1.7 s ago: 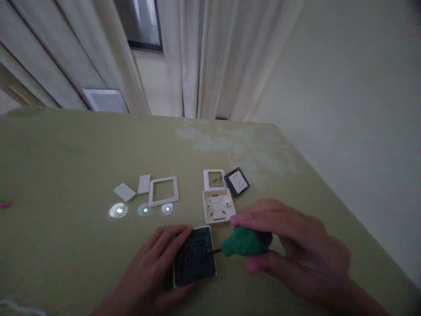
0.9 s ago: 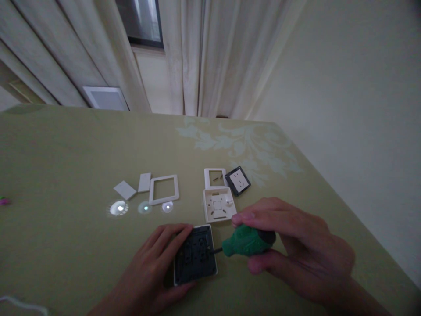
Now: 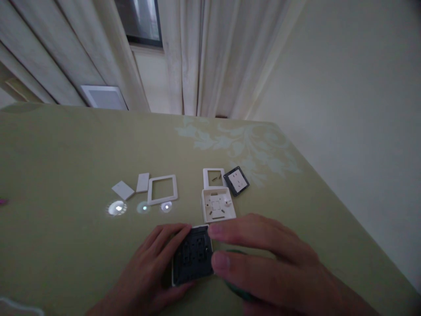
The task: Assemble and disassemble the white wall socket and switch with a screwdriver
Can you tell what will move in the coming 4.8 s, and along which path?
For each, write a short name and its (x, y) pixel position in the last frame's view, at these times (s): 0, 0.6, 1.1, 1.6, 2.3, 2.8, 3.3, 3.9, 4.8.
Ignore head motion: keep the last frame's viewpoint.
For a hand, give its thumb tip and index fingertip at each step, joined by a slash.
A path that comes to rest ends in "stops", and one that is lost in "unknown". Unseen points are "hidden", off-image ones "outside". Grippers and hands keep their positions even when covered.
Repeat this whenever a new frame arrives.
green-handled screwdriver: (234, 283) (230, 265) (227, 251) (236, 271) (228, 252) (228, 252) (231, 267) (237, 266) (233, 246)
right hand: outside/(219, 267) outside/(215, 270) (241, 296)/(215, 230) outside/(226, 244) (246, 289)/(212, 223) (231, 270)/(215, 229) (234, 299)/(213, 228) (238, 280)/(219, 238) (221, 298)/(209, 251)

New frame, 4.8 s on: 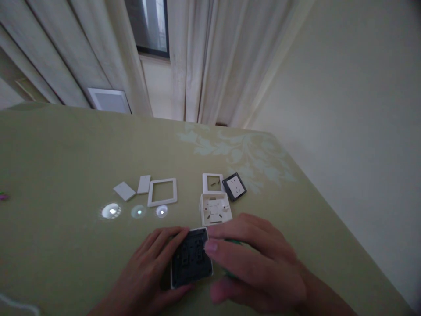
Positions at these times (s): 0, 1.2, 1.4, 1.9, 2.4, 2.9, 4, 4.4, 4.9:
green-handled screwdriver: (232, 243) (222, 233) (228, 242) (263, 248) (224, 287) (218, 289) (260, 222) stops
dark switch base in white box: (191, 257) (192, 252) (193, 253) (192, 252) (193, 254) (192, 254) (190, 252) (190, 252) (191, 247)
white switch rocker: (124, 191) (124, 191) (124, 191) (124, 191) (124, 191) (124, 191) (132, 200) (184, 261) (184, 252)
left hand: (185, 274)/(189, 232) (180, 266)/(190, 229) (180, 266)/(190, 229) (178, 268)/(189, 236) (179, 278)/(186, 265) (181, 277)/(190, 256) (138, 201)/(134, 194) (179, 269)/(189, 252) (177, 260)/(189, 242)
right hand: (219, 288)/(210, 246) (216, 255)/(220, 219) (227, 255)/(218, 225) (271, 238)/(269, 217) (206, 295)/(196, 258) (204, 288)/(197, 245) (253, 208)/(255, 193) stops

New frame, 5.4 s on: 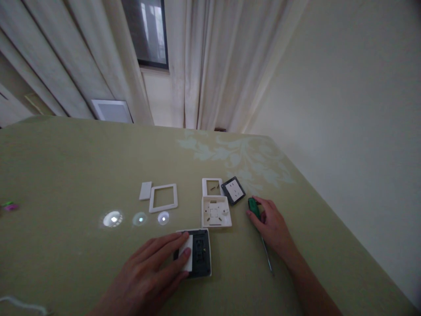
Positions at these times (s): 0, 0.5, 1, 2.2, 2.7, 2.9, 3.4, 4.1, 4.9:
dark switch base in white box: (193, 254) (193, 253) (189, 257) (189, 257) (189, 257) (189, 257) (189, 257) (189, 257) (196, 265)
white switch rocker: (185, 254) (185, 254) (184, 262) (184, 262) (184, 262) (184, 262) (184, 262) (184, 262) (191, 262)
white switch rocker: (145, 190) (145, 190) (148, 191) (196, 253) (193, 255) (195, 256) (194, 254) (190, 247) (200, 259)
white switch frame: (164, 197) (164, 197) (164, 197) (164, 197) (164, 197) (164, 197) (164, 197) (163, 206) (196, 262)
left hand: (179, 265)/(190, 253) (176, 273)/(193, 256) (145, 201)/(154, 185) (182, 267)/(200, 247) (179, 265)/(200, 251) (181, 271)/(203, 255) (187, 273)/(203, 256) (173, 214)/(167, 194) (182, 283)/(202, 239)
right hand: (250, 209)/(251, 198) (250, 209)/(251, 198) (249, 210)/(249, 197) (248, 211)/(248, 198) (249, 210)/(248, 198) (249, 210)/(249, 198) (249, 210)/(248, 198) (247, 210)/(247, 197) (249, 213)/(248, 206)

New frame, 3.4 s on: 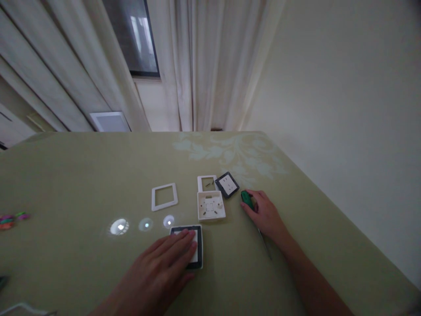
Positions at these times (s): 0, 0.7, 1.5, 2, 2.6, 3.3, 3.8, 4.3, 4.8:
green-handled screwdriver: (254, 216) (252, 214) (254, 216) (311, 203) (323, 205) (245, 226) (251, 223) (255, 220) (249, 225)
dark switch base in white box: (186, 248) (186, 248) (193, 254) (263, 237) (277, 208) stops
white switch rocker: (180, 246) (180, 246) (188, 252) (259, 234) (275, 205) stops
white switch rocker: (193, 247) (190, 241) (198, 250) (268, 233) (285, 205) stops
white switch frame: (164, 197) (162, 205) (194, 253) (265, 235) (280, 206) stops
white socket mounting box: (211, 205) (211, 205) (211, 205) (211, 205) (214, 205) (218, 273) (216, 271) (215, 278) (216, 278)
white socket panel with dark border: (227, 184) (227, 184) (227, 184) (227, 184) (227, 184) (227, 184) (229, 185) (214, 275) (215, 273)
left hand: (186, 262)/(200, 246) (171, 211)/(165, 194) (182, 273)/(199, 232) (267, 256)/(255, 219) (233, 218)/(228, 186) (211, 263)/(222, 235) (230, 196)/(230, 178) (196, 292)/(217, 245) (192, 296)/(215, 247)
right hand: (244, 202)/(243, 192) (243, 203)/(242, 191) (245, 205)/(243, 199) (311, 184)/(301, 181) (331, 184)/(320, 179) (236, 203)/(231, 199) (242, 200)/(238, 195) (250, 197)/(244, 194) (243, 202)/(239, 198)

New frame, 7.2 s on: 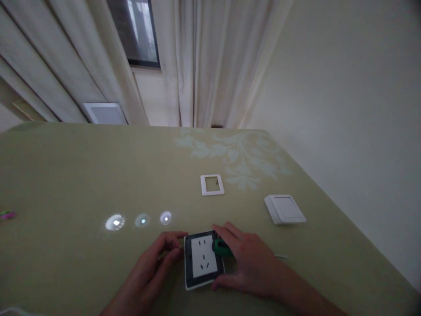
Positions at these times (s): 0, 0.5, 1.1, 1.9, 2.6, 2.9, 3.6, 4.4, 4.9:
green-handled screwdriver: (229, 250) (216, 235) (216, 240) (218, 243) (218, 243) (218, 244) (217, 244) (217, 251) (237, 207)
white socket mounting box: (203, 262) (196, 249) (197, 252) (197, 253) (197, 253) (196, 251) (194, 251) (194, 251) (202, 246)
white socket panel with dark border: (204, 257) (194, 245) (196, 248) (196, 249) (196, 249) (195, 249) (193, 251) (195, 249) (199, 247)
small metal screw: (164, 255) (171, 237) (172, 243) (181, 249) hidden hidden hidden hidden (185, 251)
left hand: (176, 247)/(180, 257) (168, 237)/(174, 236) (164, 245)/(172, 247) (167, 256)/(182, 250) (176, 252)/(186, 255) (179, 250)/(184, 254) (177, 255)/(182, 260) (180, 264)/(182, 246) (189, 270)/(186, 229)
right hand: (212, 295)/(209, 230) (204, 274)/(196, 219) (206, 275)/(197, 226) (210, 274)/(198, 221) (208, 272)/(197, 221) (209, 273)/(197, 221) (208, 272)/(197, 223) (208, 277)/(199, 228) (213, 218)/(215, 215)

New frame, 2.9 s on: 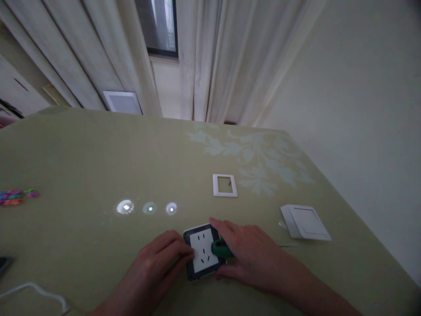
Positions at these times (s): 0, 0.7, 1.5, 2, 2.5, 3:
green-handled screwdriver: (228, 249) (227, 249) (226, 257) (266, 222) (212, 213) (208, 212)
left hand: (188, 251)/(193, 256) (185, 256)/(190, 262) (188, 266)/(192, 248) (196, 272)/(196, 230) (198, 270)/(198, 228) (200, 269)/(201, 233)
right hand: (217, 279)/(207, 222) (215, 278)/(207, 224) (215, 282)/(209, 229) (236, 232)/(235, 226) (221, 195)/(202, 217) (214, 198)/(199, 216)

